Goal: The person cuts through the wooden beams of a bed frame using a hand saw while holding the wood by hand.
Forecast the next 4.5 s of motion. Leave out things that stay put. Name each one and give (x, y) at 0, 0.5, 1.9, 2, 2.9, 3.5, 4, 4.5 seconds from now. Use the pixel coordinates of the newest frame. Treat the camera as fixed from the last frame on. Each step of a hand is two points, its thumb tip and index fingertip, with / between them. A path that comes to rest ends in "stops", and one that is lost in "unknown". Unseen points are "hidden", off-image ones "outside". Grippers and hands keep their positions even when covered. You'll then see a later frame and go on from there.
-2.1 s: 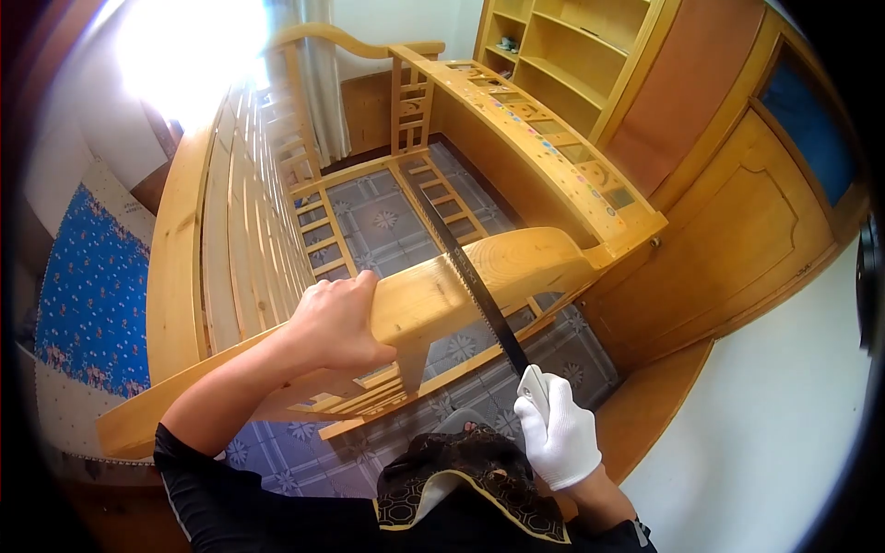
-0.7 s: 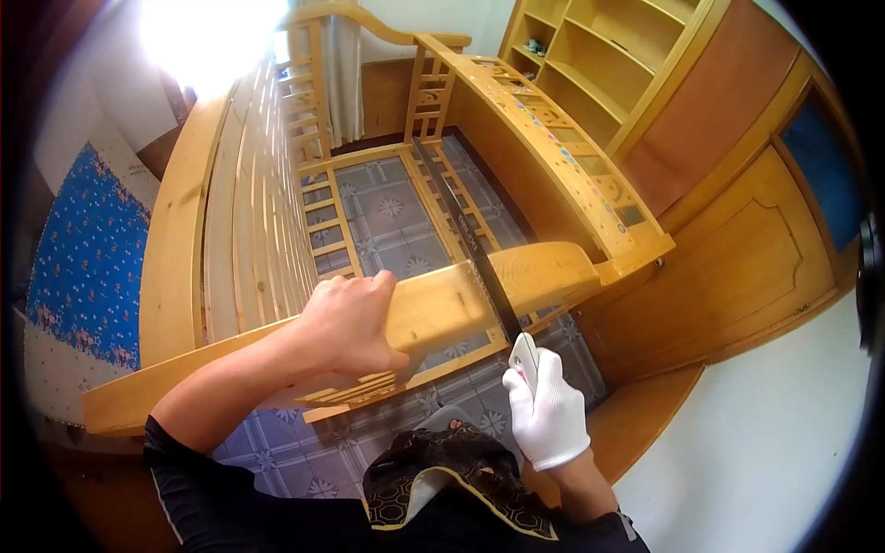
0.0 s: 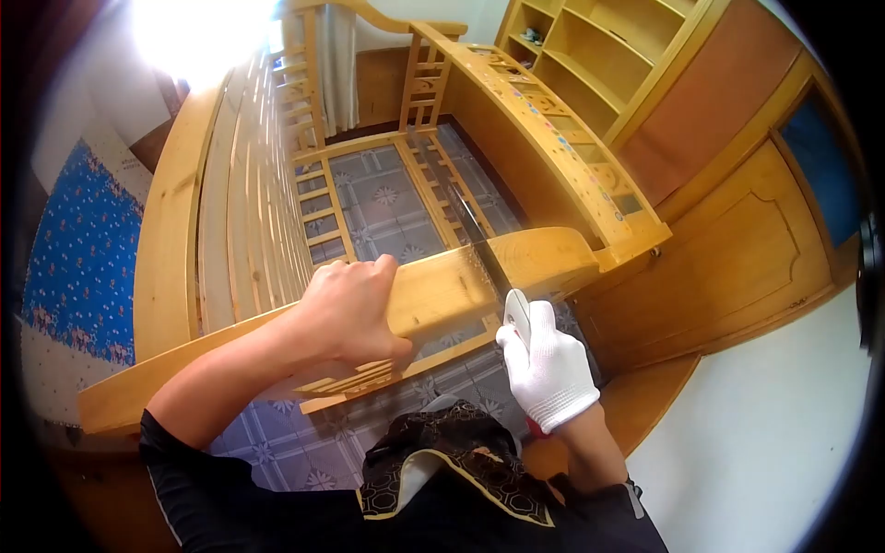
hand saw with black blade and red handle: (494, 271) (486, 251) (493, 270) (482, 247) (489, 262) (508, 304) (495, 279) (485, 260)
right hand: (502, 333)/(523, 319) (508, 325)/(516, 289) (504, 338)/(521, 307) (492, 313)/(509, 289) (510, 347)/(529, 340) (525, 392)/(547, 382) (510, 367)/(536, 357) (501, 344)/(525, 344)

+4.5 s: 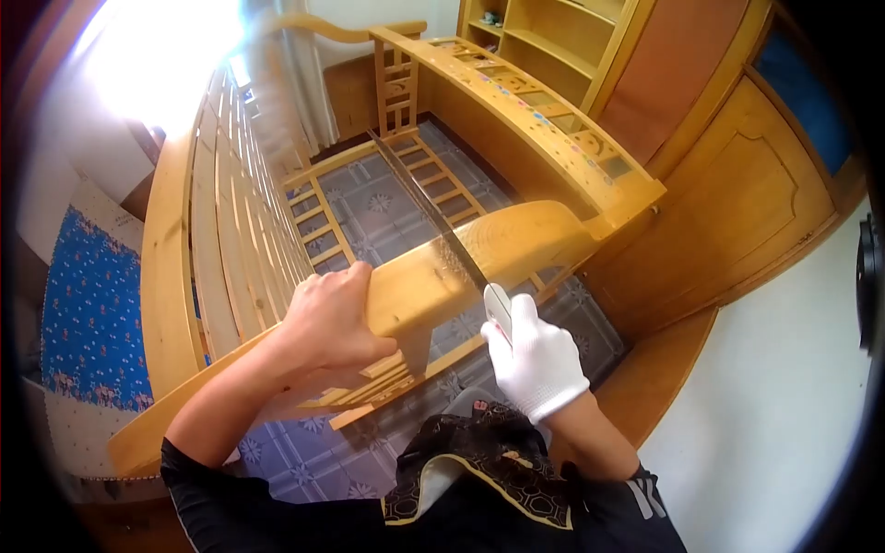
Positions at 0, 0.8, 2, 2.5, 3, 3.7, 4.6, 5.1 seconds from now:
hand saw with black blade and red handle: (456, 247) (456, 244) (460, 252) (465, 257) (475, 272) (466, 264) (468, 261) (485, 285)
right hand: (487, 328)/(512, 324) (486, 327)/(512, 321) (487, 326)/(512, 322) (493, 344)/(519, 338) (502, 353)/(526, 343) (496, 347)/(516, 338) (495, 339)/(520, 331) (509, 363)/(530, 351)

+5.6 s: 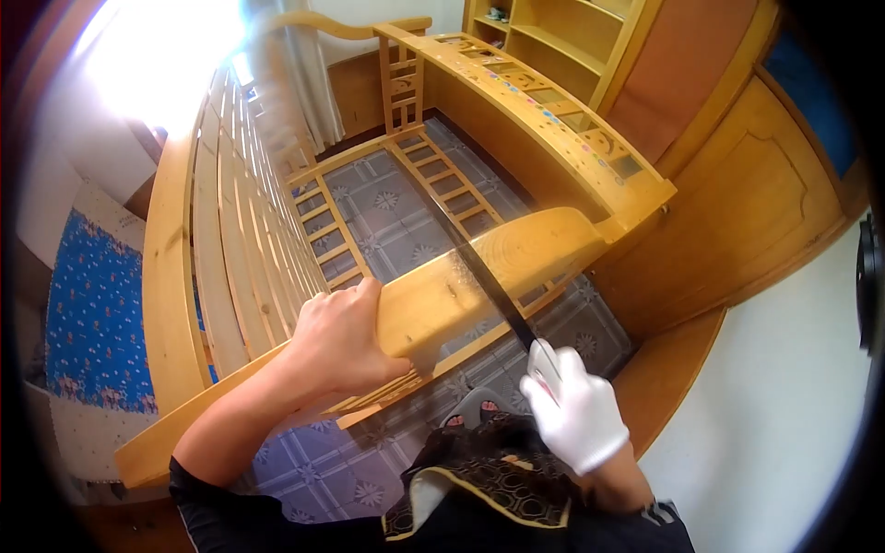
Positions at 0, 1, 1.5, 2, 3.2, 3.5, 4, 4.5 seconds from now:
hand saw with black blade and red handle: (502, 301) (503, 306) (493, 290) (477, 269) (532, 347) (477, 270) (474, 264) (496, 294)
right hand: (527, 377)/(549, 368) (525, 386)/(546, 367) (517, 372)/(534, 351) (507, 350)/(526, 336) (553, 434)/(568, 414) (507, 360)/(530, 348) (499, 344)/(518, 320) (520, 374)/(533, 353)

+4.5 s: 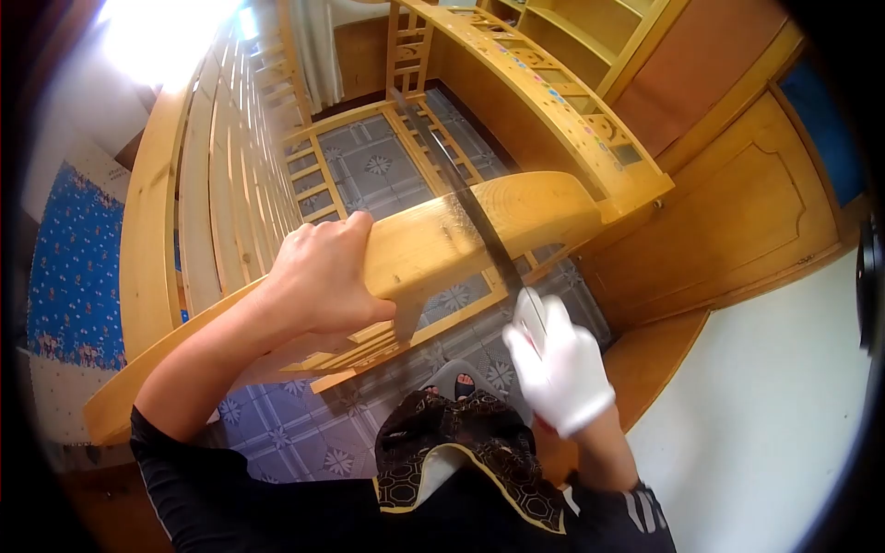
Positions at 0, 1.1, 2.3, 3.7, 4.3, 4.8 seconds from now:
hand saw with black blade and red handle: (494, 245) (492, 239) (502, 254) (481, 242) (588, 157) (668, 234)
right hand: (512, 332)/(527, 312) (506, 327)/(521, 302) (515, 345)/(532, 323) (496, 322)/(521, 312) (580, 295)/(590, 284) (648, 308)/(642, 301)

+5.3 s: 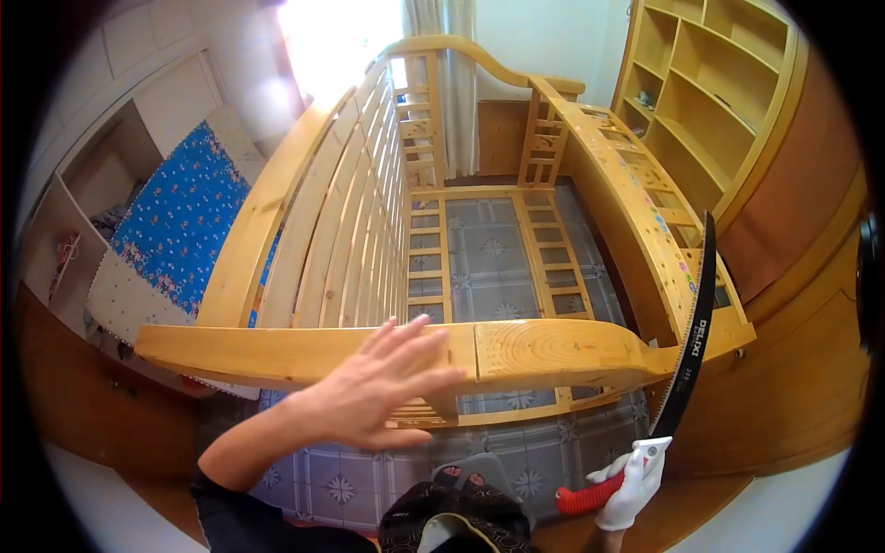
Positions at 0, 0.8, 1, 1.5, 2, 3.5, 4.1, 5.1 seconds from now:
hand saw with black blade and red handle: (687, 371) (677, 337) (631, 258) (608, 242) (600, 245) (490, 378) (489, 399) (486, 371)
left hand: (427, 435)/(464, 370) (454, 301)/(450, 295) (449, 304)/(443, 316) (460, 328)/(443, 341) (462, 327)/(444, 333) (433, 377)/(435, 314) (410, 388)/(433, 308) (399, 388)/(407, 335)
right hand: (638, 451)/(639, 442) (627, 427)/(634, 405) (618, 351)/(607, 329) (603, 332)/(587, 315) (600, 314)/(587, 305) (477, 438)/(494, 433) (480, 491)/(511, 461) (468, 452)/(496, 441)

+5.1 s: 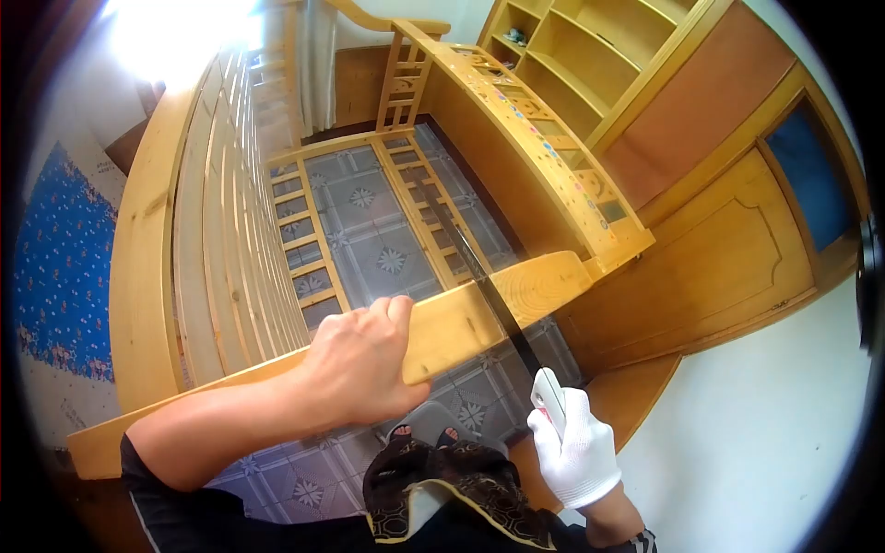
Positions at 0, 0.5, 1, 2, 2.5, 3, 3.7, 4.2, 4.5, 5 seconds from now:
hand saw with black blade and red handle: (512, 328) (491, 289) (487, 285) (518, 334) (515, 336) (497, 306) (490, 302) (506, 326) (496, 308) (500, 318)
right hand: (534, 411)/(551, 389) (511, 372)/(519, 326) (518, 387)/(534, 373) (541, 425)/(553, 407) (532, 413)/(546, 398) (514, 390)/(536, 386) (512, 387)/(524, 371) (525, 411)/(541, 398) (518, 399)/(527, 380) (521, 408)/(532, 378)

